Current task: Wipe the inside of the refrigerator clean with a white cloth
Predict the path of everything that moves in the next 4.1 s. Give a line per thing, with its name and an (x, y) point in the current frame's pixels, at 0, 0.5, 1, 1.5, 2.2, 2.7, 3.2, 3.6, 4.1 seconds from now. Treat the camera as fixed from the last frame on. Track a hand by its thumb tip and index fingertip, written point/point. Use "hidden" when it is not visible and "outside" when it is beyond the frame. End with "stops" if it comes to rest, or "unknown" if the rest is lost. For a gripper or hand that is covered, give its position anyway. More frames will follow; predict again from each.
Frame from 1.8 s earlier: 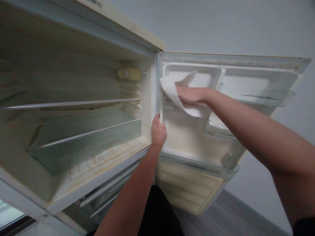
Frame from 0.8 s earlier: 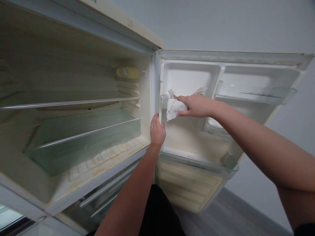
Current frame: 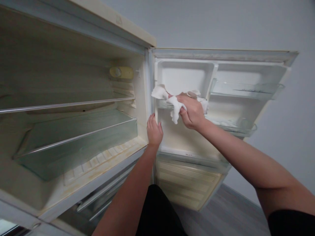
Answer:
white cloth: (177, 104) (177, 112) (180, 109) (184, 109) (188, 109) (189, 108) (170, 108) (177, 108) (189, 113)
right hand: (178, 108)/(169, 95) (167, 119)/(164, 107) (167, 106)/(167, 101) (174, 108)/(172, 103) (191, 108)/(191, 106) (190, 109)/(189, 104) (159, 106)/(164, 101) (171, 110)/(169, 99) (194, 116)/(195, 98)

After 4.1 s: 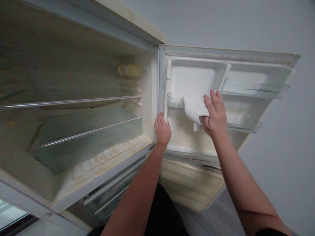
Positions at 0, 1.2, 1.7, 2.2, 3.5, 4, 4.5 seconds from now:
white cloth: (197, 110) hidden (275, 126) hidden (240, 80) (240, 75) (242, 87)
refrigerator door with clear bins: (220, 110) hidden (209, 106) stops

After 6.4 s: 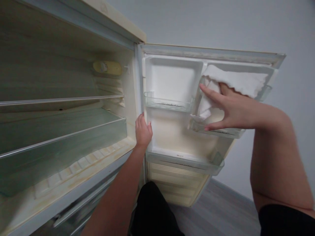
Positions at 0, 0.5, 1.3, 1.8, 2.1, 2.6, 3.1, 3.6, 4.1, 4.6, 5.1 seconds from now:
white cloth: (229, 85) (226, 82) (248, 89) (208, 78) (223, 83) (250, 91) (198, 113) (197, 111) (201, 111) (208, 111) (211, 117)
refrigerator door with clear bins: (197, 109) (195, 109) (197, 108) (195, 109) (195, 108) (194, 108) (189, 108) stops
right hand: (204, 126)/(201, 85) (204, 93)/(208, 75) (237, 99)/(242, 85) (206, 80)/(206, 85) unknown

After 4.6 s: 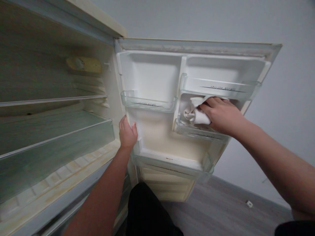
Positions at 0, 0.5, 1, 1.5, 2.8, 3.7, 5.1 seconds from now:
white cloth: (198, 111) (201, 117) (189, 116) (192, 130) hidden (178, 158) (211, 149)
right hand: (205, 118)/(200, 108) (206, 122)/(207, 119) (189, 123)/(185, 118) (193, 140)/(184, 127) unknown

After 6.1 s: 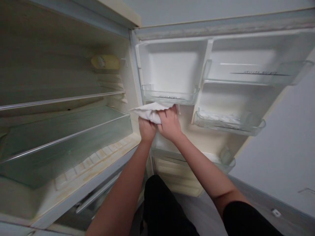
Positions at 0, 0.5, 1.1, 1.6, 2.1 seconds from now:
white cloth: (154, 112) (167, 122) (170, 140) (203, 139) (205, 139)
right hand: (158, 123)/(158, 112) (167, 128)/(166, 120) (172, 138)/(171, 137) (213, 135)/(214, 132) (212, 136)/(215, 134)

